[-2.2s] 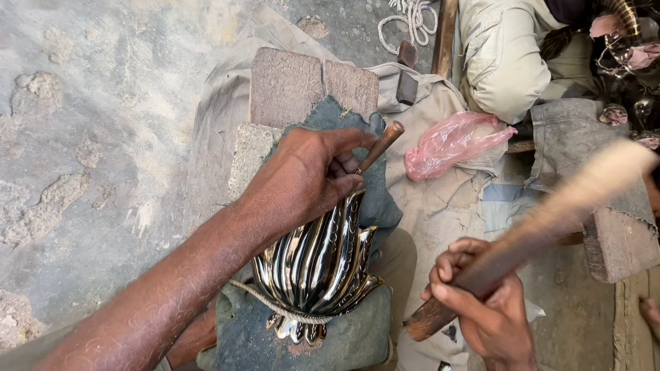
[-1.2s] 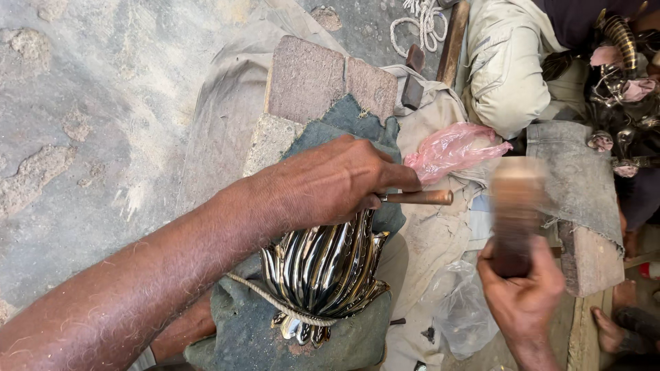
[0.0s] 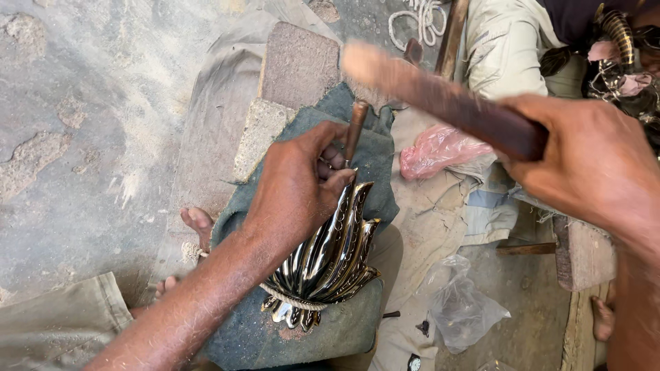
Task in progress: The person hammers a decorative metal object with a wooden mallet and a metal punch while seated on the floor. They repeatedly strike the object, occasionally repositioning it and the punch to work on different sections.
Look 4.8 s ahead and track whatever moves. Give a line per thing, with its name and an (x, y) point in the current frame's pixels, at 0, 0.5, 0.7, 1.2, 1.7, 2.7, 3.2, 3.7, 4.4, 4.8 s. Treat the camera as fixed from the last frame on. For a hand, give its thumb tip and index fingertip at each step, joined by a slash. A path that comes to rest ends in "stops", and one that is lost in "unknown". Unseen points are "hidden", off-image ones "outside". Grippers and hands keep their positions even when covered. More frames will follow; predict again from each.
wooden mallet stick: (454, 105) (437, 117) (543, 101) (508, 129) (495, 199) (467, 255) (520, 300) (514, 269) (506, 211) (521, 191)
metal punch: (354, 132) (352, 134) (362, 128) (393, 140) (408, 158) (413, 199) (402, 217) (411, 174) (402, 165) (402, 166)
left hand: (353, 175)/(351, 136) (351, 176)/(348, 146) (358, 172)/(357, 130) (370, 180)/(385, 137) (370, 164)/(390, 159) (374, 202)/(417, 189) (375, 211)/(414, 207) (369, 159)/(404, 168) (370, 187)/(402, 154) (367, 186)/(400, 156)
right hand: (523, 161)/(512, 127) (519, 173)/(489, 130) (512, 129)/(542, 60) (484, 184)/(499, 166) (462, 226)/(472, 208) (432, 282)/(447, 277) (462, 270)/(491, 271) (451, 263)/(468, 263) (489, 263)/(523, 221) (497, 250)/(523, 203)

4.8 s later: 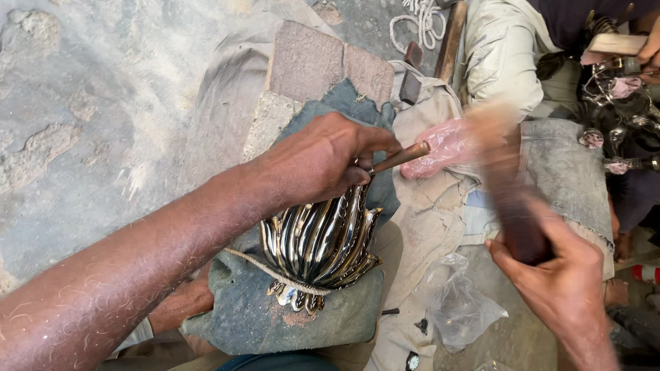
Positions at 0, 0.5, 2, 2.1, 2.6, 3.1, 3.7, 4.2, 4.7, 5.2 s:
wooden mallet stick: (510, 185) (590, 142) (493, 17) (538, 12) (482, 15) (569, 126) (476, 225) (528, 255) (532, 278) (534, 174)
metal punch: (399, 159) (381, 140) (336, 122) (335, 120) (332, 120) (383, 137) (401, 159) (406, 183) (416, 168) (396, 152)
left hand: (365, 178)/(397, 150) (357, 168)/(380, 135) (345, 160)/(337, 128) (345, 158)/(332, 129) (344, 157)/(331, 127) (363, 170)/(380, 137) (371, 166)/(400, 147) (367, 192)/(416, 168) (371, 167)/(394, 172) (369, 179)/(394, 148)
right hand: (488, 242)/(512, 197) (526, 190)/(558, 148) (480, 77)/(487, 13) (477, 68)/(491, 1) (475, 71)/(465, 9) (495, 173)/(518, 127) (450, 264)/(457, 238) (460, 268)/(483, 255) (459, 277)/(478, 269) (489, 229)/(500, 203)

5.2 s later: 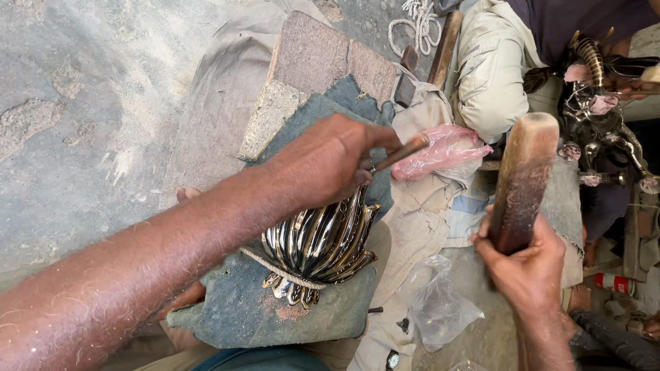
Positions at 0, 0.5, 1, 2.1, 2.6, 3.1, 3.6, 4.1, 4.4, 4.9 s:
wooden mallet stick: (522, 185) (528, 186) (479, 199) (502, 192) (491, 151) (460, 142) (493, 118) (502, 123) (451, 153) (439, 121)
metal punch: (398, 155) (409, 168) (406, 178) (395, 171) (378, 140) (373, 143) (371, 145) (380, 157) (368, 151) (356, 147)
left hand: (370, 180)/(397, 151) (370, 174)/(408, 160) (367, 186)/(410, 167) (360, 186)/(397, 161) (356, 174)/(375, 137) (351, 176)/(371, 136) (351, 182)/(366, 140) (346, 186)/(371, 150) (348, 184)/(362, 150) (341, 189)/(348, 158)
right hand: (477, 235)/(488, 211) (478, 232)/(486, 208) (475, 244)/(478, 229) (473, 234)/(485, 208) (478, 211)/(484, 191) (487, 204)/(479, 186) (470, 174)/(470, 136) (474, 203)/(477, 172) (474, 209)/(473, 194) (467, 189)/(451, 141)

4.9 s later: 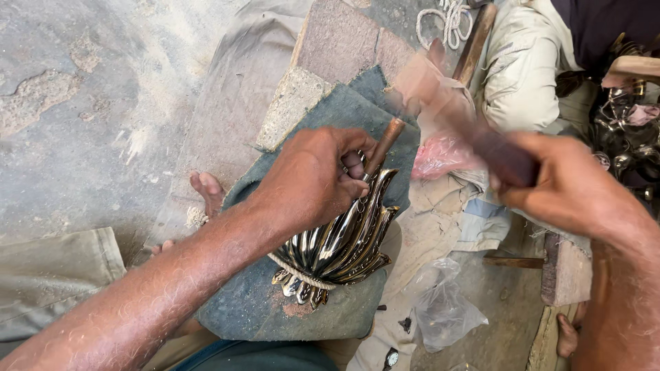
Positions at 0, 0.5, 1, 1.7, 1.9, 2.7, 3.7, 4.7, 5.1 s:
wooden mallet stick: (469, 126) (445, 119) (436, 107) (592, 128) (523, 135) (483, 260) (534, 249) (562, 129) (461, 119)
metal punch: (383, 148) (366, 142) (356, 143) (381, 153) (389, 153) (421, 208) (412, 179) (389, 159) (371, 149)
left hand: (363, 192)/(373, 159) (362, 190)/(354, 169) (353, 188)/(348, 172) (366, 193)/(376, 159) (370, 192)/(385, 153) (374, 216)/(412, 202) (380, 206)/(408, 181) (362, 196)/(382, 159) (356, 196)/(365, 163)
right hand: (491, 201)/(479, 148) (504, 179)/(493, 159) (494, 162)/(480, 127) (564, 122)/(585, 72) (486, 191)/(493, 156) (445, 289)/(457, 275) (470, 285)/(498, 238) (512, 178)/(534, 149) (504, 196)/(496, 145)

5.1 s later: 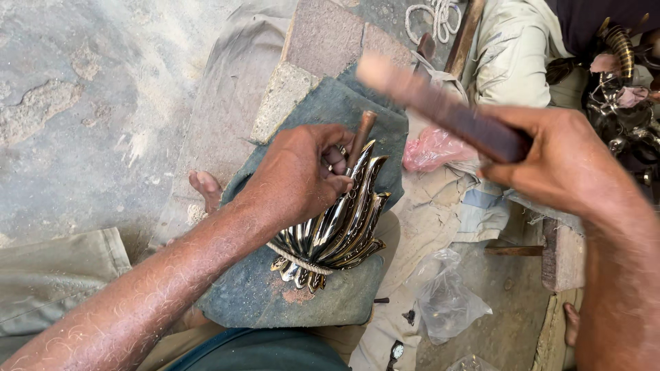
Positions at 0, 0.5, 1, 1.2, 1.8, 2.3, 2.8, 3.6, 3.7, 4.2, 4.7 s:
wooden mallet stick: (449, 110) (455, 119) (543, 46) (556, 52) (481, 48) (576, 122) (437, 127) (498, 240) (455, 251) (474, 271) (463, 269)
metal punch: (360, 141) (349, 139) (339, 133) (337, 133) (329, 134) (363, 138) (369, 141) (402, 188) (402, 194) (408, 219) (403, 224)
left hand: (348, 187)/(355, 155) (343, 185)/(337, 165) (344, 176)/(338, 146) (341, 176)/(337, 143) (332, 177)/(327, 152) (351, 180)/(355, 148) (353, 183)/(364, 140) (359, 207)/(396, 182) (361, 209)/(394, 191) (358, 208)/(402, 209) (359, 209)/(399, 215)
right hand: (495, 182)/(485, 134) (511, 180)/(488, 125) (507, 91)/(531, 49) (504, 50)/(535, 24) (477, 114)/(479, 59) (518, 143)/(544, 76) (464, 200)/(451, 140) (453, 263)/(482, 221) (429, 282)/(443, 244) (430, 296)/(442, 287) (429, 296)/(441, 292)

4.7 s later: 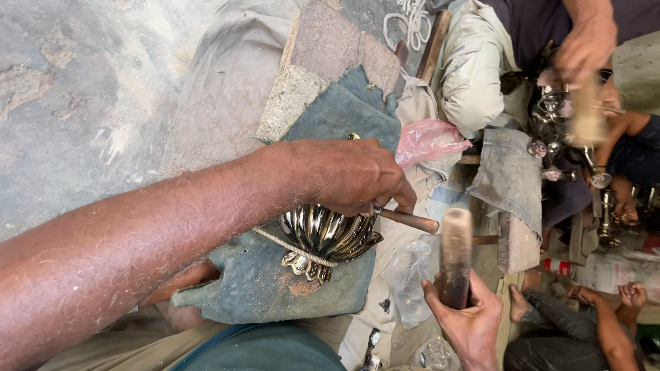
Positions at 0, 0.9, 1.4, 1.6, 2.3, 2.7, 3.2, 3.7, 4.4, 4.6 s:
wooden mallet stick: (455, 263) (476, 276) (346, 242) (364, 246) (335, 260) (341, 269) (343, 267) (442, 136) (498, 143) (478, 142)
metal punch: (407, 220) (315, 214) (262, 212) (327, 245) (335, 190) (330, 148) (355, 141) (346, 133) (370, 140) (371, 142)
left hand: (366, 207)/(404, 212) (383, 85)/(419, 84) (269, 231)/(271, 212) (339, 268)/(338, 254) (340, 222)/(342, 185) (337, 185)/(335, 162) (351, 179)/(356, 139) (347, 172)/(345, 131) (358, 177)/(369, 134) (356, 178)/(371, 131)
right hand: (425, 290)/(436, 285) (421, 268)/(435, 263) (328, 257)/(326, 249) (344, 266)/(343, 258) (322, 265)/(322, 259) (327, 268)/(326, 263) (331, 264)/(329, 255) (438, 184)/(457, 150) (464, 177)/(480, 151) (448, 176)/(470, 143)

